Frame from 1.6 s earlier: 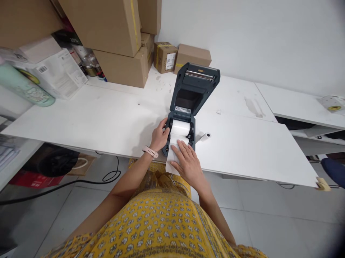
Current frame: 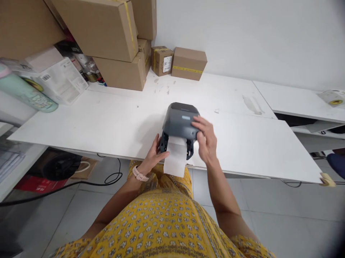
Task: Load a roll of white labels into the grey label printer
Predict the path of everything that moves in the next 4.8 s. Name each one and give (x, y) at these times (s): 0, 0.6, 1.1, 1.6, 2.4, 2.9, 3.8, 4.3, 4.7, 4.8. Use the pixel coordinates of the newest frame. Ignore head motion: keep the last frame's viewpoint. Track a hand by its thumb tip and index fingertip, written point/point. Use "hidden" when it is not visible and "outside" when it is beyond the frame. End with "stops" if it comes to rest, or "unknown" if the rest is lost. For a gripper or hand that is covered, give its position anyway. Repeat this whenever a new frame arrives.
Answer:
grey label printer: (180, 129) (180, 132) (179, 132) (180, 133) (179, 133) (181, 133) (180, 117) stops
large white label roll: hidden hidden hidden hidden hidden hidden (177, 128) (225, 129) (225, 140) (226, 137)
left hand: (168, 149)/(159, 132) (171, 140)/(166, 130) (167, 160)/(166, 161) (177, 165)/(174, 169) (161, 144)/(162, 133) (158, 140)/(159, 129) (166, 130)/(166, 125) stops
right hand: (200, 131)/(191, 122) (190, 157)/(184, 141) (192, 155)/(183, 144) (190, 152)/(183, 144) (194, 153)/(195, 139) (197, 154)/(198, 136) (175, 133)/(173, 120) (214, 140)/(217, 110) (222, 143)/(225, 131) (225, 142)/(232, 128)

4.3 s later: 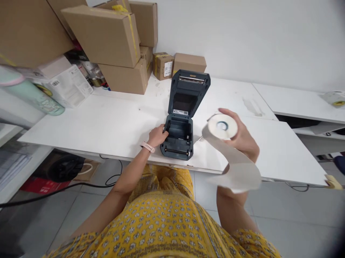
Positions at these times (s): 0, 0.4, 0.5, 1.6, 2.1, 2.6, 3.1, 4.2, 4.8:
large white label roll: (222, 130) (225, 142) stops
small white paper roll: (205, 137) (205, 137) (205, 137) (184, 133) (179, 137) stops
left hand: (165, 133)/(166, 127) (165, 133)/(167, 127) (165, 132)/(167, 127) (165, 132)/(167, 127) (169, 132)/(167, 126) (170, 131)/(167, 124) (169, 131)/(168, 124) (168, 135)/(165, 127) (155, 138)/(157, 141)
right hand: (212, 141)/(215, 112) (222, 145)/(225, 133) (225, 144)/(231, 130) (184, 136)/(180, 127) (179, 136)/(173, 131) (178, 138)/(176, 135) (173, 145)/(174, 139) (174, 147)/(176, 136) (220, 109)/(222, 97)

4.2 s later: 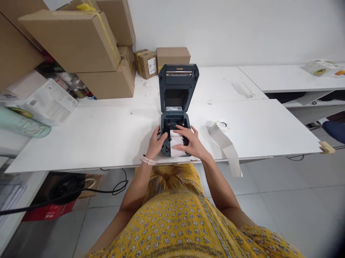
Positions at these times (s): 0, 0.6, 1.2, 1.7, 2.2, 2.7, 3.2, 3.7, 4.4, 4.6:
grey label printer: (176, 114) (176, 116) (177, 129) (177, 132) (177, 133) (176, 132) (177, 132) (177, 132) (176, 119) (176, 116)
left hand: (166, 135)/(161, 127) (153, 142)/(156, 144) (165, 166)/(167, 163) (166, 143)/(158, 134) (168, 143)/(162, 136) (167, 158)/(169, 162) (180, 157)/(182, 164) (154, 152)/(159, 150) (164, 125)/(160, 116) (169, 133)/(162, 122)
right hand: (174, 146)/(174, 135) (213, 100)/(213, 87) (197, 125)/(191, 124) (187, 145)/(183, 141) (185, 146)/(195, 132) (186, 147)/(194, 133) (186, 147)/(195, 133) (177, 145)/(176, 142) (197, 100)/(202, 81) (195, 93)/(202, 76)

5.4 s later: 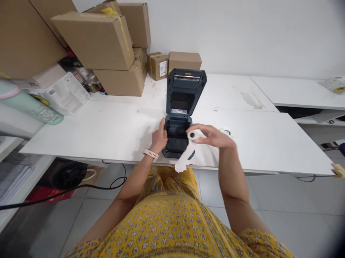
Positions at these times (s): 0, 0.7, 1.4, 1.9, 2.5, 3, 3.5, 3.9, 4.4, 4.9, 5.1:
grey label printer: (179, 118) (180, 117) (181, 117) (179, 116) (178, 117) (180, 116) (179, 116) (179, 118) (179, 133) stops
large white label roll: (226, 133) (226, 133) (225, 134) (179, 127) (177, 129) stops
small white paper roll: (194, 135) (205, 127) stops
left hand: (165, 130)/(163, 117) (165, 130)/(164, 118) (165, 130)/(165, 119) (164, 131)/(163, 119) (164, 131)/(164, 120) (164, 130)/(165, 121) (172, 138)/(165, 126) (172, 143)/(165, 130) (156, 147)/(153, 136) (170, 143)/(164, 133) unknown
right hand: (192, 141)/(185, 133) (207, 131)/(203, 126) (220, 140)/(216, 131) (179, 136)/(177, 122) (173, 143)/(171, 129) (170, 162)/(170, 147) (172, 162)/(171, 149) (209, 74)/(208, 63) (195, 150)/(190, 143) (191, 149)/(200, 140) (191, 150)/(200, 140)

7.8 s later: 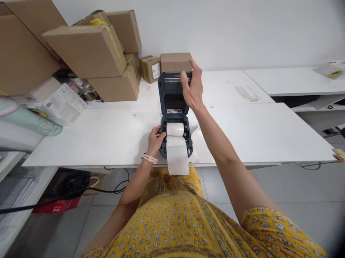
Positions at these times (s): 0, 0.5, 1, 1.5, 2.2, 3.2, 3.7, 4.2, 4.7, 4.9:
large white label roll: (175, 130) (173, 129) (198, 127) (218, 135) stops
small white paper roll: (202, 125) (202, 125) (202, 125) (202, 125) (205, 122) (174, 136) stops
left hand: (163, 132)/(161, 125) (163, 134)/(162, 131) (163, 134)/(163, 131) (162, 134)/(163, 130) (163, 134)/(163, 129) (163, 134)/(164, 128) (167, 131)/(165, 129) (166, 132)/(163, 128) (158, 136)/(164, 131) (164, 147)/(175, 134)
right hand: (184, 72)/(189, 58) (172, 135)/(168, 120) (197, 140)/(189, 112) (222, 134)/(220, 121) (205, 122)/(202, 121) (171, 137)/(167, 134) (172, 137)/(169, 134) (176, 134)/(170, 135) (175, 134)/(170, 133) (182, 101)/(180, 99)

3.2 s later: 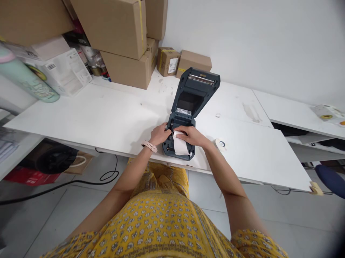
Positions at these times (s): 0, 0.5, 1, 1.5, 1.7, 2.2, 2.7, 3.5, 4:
grey label printer: (183, 118) (183, 118) (184, 116) (186, 116) (187, 116) (188, 117) (185, 131) (182, 134) (182, 133)
left hand: (169, 131)/(170, 125) (174, 129)/(171, 126) (173, 129)/(170, 124) (165, 132)/(171, 128) (168, 144)/(183, 134) (182, 154)/(184, 154) (177, 162)/(180, 161) (173, 143)/(169, 132) (181, 158)/(182, 166)
right hand: (177, 135)/(173, 132) (177, 136)/(175, 132) (182, 134)/(175, 133) (182, 133)/(177, 131) (203, 104)/(200, 100) (221, 70)/(209, 68) (198, 142)/(191, 135) (190, 146)/(199, 137) (191, 146)/(198, 137)

